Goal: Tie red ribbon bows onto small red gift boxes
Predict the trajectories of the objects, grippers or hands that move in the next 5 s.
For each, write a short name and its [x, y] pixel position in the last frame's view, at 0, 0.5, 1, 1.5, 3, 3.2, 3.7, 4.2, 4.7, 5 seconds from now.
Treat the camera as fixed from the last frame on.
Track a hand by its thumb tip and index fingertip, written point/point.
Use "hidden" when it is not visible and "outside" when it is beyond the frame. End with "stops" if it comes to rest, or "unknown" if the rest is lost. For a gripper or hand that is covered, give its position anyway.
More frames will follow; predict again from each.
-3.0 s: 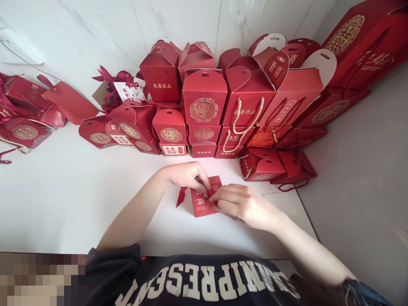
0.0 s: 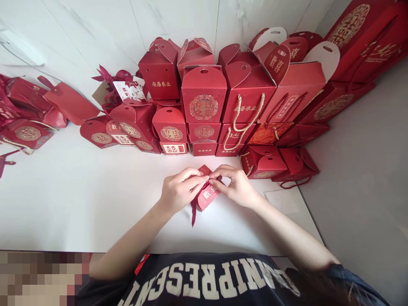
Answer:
red satin ribbon: [207, 181] [207, 181] [209, 181] [209, 178] [221, 182] [207, 181] [206, 183] stops
left hand: [201, 181]/[206, 179] [204, 181]/[208, 180] [204, 182]/[208, 181] [202, 181]/[206, 179] [200, 181]/[205, 180] [201, 182]/[205, 179] [198, 185]/[200, 182] [197, 179]/[195, 186] [192, 179]/[181, 190] [191, 180]/[180, 189]
right hand: [211, 182]/[209, 182] [215, 182]/[212, 180] [221, 174]/[219, 170] [212, 178]/[212, 174] [252, 174]/[247, 171] [218, 184]/[213, 171] [215, 182]/[215, 182] [216, 180]/[218, 186] [213, 179]/[215, 179] [214, 182]/[216, 181]

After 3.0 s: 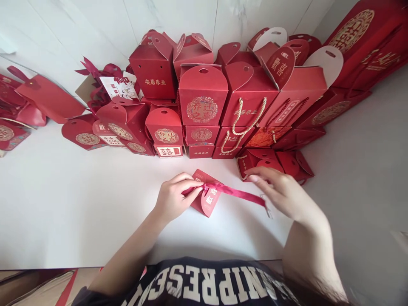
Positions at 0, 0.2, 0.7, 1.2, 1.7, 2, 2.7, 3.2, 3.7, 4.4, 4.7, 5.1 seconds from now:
red satin ribbon: [220, 188] [206, 188] [204, 190] [204, 189] [203, 190] [202, 190] [201, 189] [202, 190] [204, 189] [202, 184] stops
left hand: [198, 187]/[203, 186] [199, 188]/[204, 185] [196, 192]/[198, 189] [195, 186]/[193, 193] [190, 186]/[178, 197] [189, 186]/[177, 196] [190, 187]/[182, 195] [196, 188]/[187, 196] [199, 196]/[193, 202] [196, 183]/[191, 189] [196, 185]/[192, 188] [196, 185]/[196, 187]
right hand: [252, 180]/[246, 177] [218, 191]/[211, 177] [215, 189]/[215, 189] [215, 187]/[217, 193] [212, 185]/[214, 185] [213, 189]/[215, 187] [216, 191]/[219, 194] [210, 187]/[221, 196] [203, 182]/[208, 188] [211, 185]/[211, 186] [206, 179]/[209, 181] [206, 180]/[207, 182]

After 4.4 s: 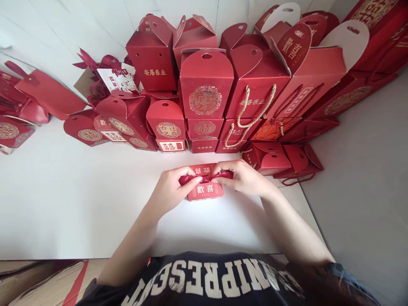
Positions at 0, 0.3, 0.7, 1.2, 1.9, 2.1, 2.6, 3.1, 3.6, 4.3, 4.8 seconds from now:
red satin ribbon: [205, 178] [205, 178] [205, 178] [205, 180] [203, 181] [202, 180] [194, 180] [194, 182] [202, 180] [201, 181] [200, 184]
left hand: [199, 178]/[194, 184] [199, 180]/[195, 183] [199, 179]/[199, 182] [200, 179]/[200, 181] [196, 179]/[190, 186] [194, 177]/[187, 185] [191, 175]/[185, 185] [189, 178]/[184, 187] [184, 178]/[184, 186] [185, 183]/[180, 191] [183, 185]/[180, 192]
right hand: [214, 180]/[215, 180] [210, 174]/[212, 176] [209, 174]/[210, 177] [210, 178]/[210, 179] [211, 177]/[224, 185] [211, 176]/[224, 184] [204, 179]/[202, 175] [205, 178]/[204, 178] [221, 169]/[229, 179] [219, 176]/[229, 185] [216, 178]/[226, 185]

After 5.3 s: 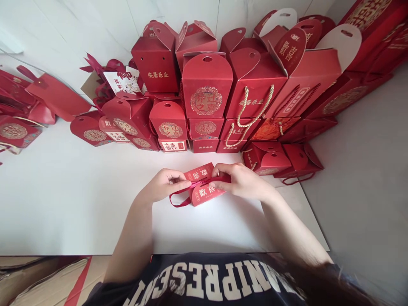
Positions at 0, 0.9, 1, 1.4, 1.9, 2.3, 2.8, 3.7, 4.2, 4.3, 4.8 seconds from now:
red satin ribbon: [199, 183] [201, 186] [201, 186] [201, 187] [201, 187] [200, 187] [202, 189] [209, 181] [204, 183] stops
left hand: [191, 183]/[185, 190] [195, 189]/[190, 191] [195, 189]/[190, 191] [196, 190]/[189, 192] [195, 190]/[189, 192] [196, 191]/[189, 193] [185, 200]/[184, 201] [207, 180]/[208, 182] [190, 185]/[193, 185] [178, 189]/[180, 190] [187, 199]/[187, 198]
right hand: [212, 183]/[216, 182] [214, 181]/[210, 184] [212, 179]/[211, 183] [218, 183]/[212, 186] [209, 178]/[219, 186] [207, 178]/[220, 187] [214, 182]/[225, 186] [211, 182]/[224, 185] [221, 181]/[226, 188] [221, 181]/[226, 188] [219, 176]/[232, 184]

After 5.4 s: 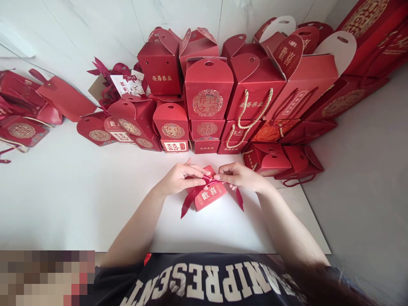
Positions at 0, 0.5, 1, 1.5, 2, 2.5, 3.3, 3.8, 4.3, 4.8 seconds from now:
red satin ribbon: [208, 180] [202, 178] [207, 180] [205, 182] [207, 181] [206, 181] [209, 178] [203, 183] stops
left hand: [206, 184]/[207, 184] [200, 179]/[204, 178] [202, 182]/[208, 177] [205, 184]/[210, 181] [205, 179]/[206, 180] [202, 177]/[197, 181] [206, 186]/[203, 178] [202, 187]/[188, 182] [200, 190]/[182, 194] [198, 196]/[189, 209]
right hand: [215, 179]/[227, 184] [219, 180]/[228, 186] [215, 185]/[208, 184] [210, 182]/[200, 181] [211, 176]/[211, 178] [211, 179]/[213, 179] [221, 182]/[217, 175] [217, 181]/[222, 181] [212, 177]/[211, 178] [209, 176]/[217, 178]

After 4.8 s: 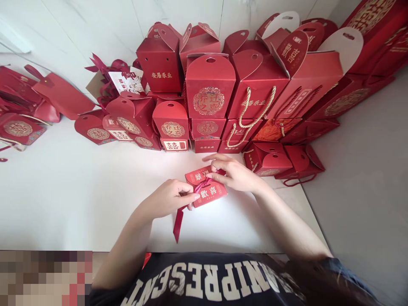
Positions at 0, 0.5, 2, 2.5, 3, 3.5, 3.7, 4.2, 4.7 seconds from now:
red satin ribbon: [201, 185] [197, 190] [195, 186] [201, 182] [206, 178] [205, 180] [205, 181] stops
left hand: [198, 196]/[189, 209] [191, 198]/[191, 207] [186, 192]/[181, 195] [197, 187]/[202, 189] [209, 183]/[210, 181] [209, 187]/[206, 183] [208, 187]/[204, 185] [208, 188]/[207, 184] [208, 188]/[209, 182]
right hand: [210, 175]/[217, 178] [212, 173]/[220, 178] [211, 172]/[220, 176] [212, 171]/[220, 175] [212, 171]/[219, 176] [216, 175]/[225, 178] [217, 180]/[227, 184] [215, 184]/[208, 185] [211, 183]/[201, 182]

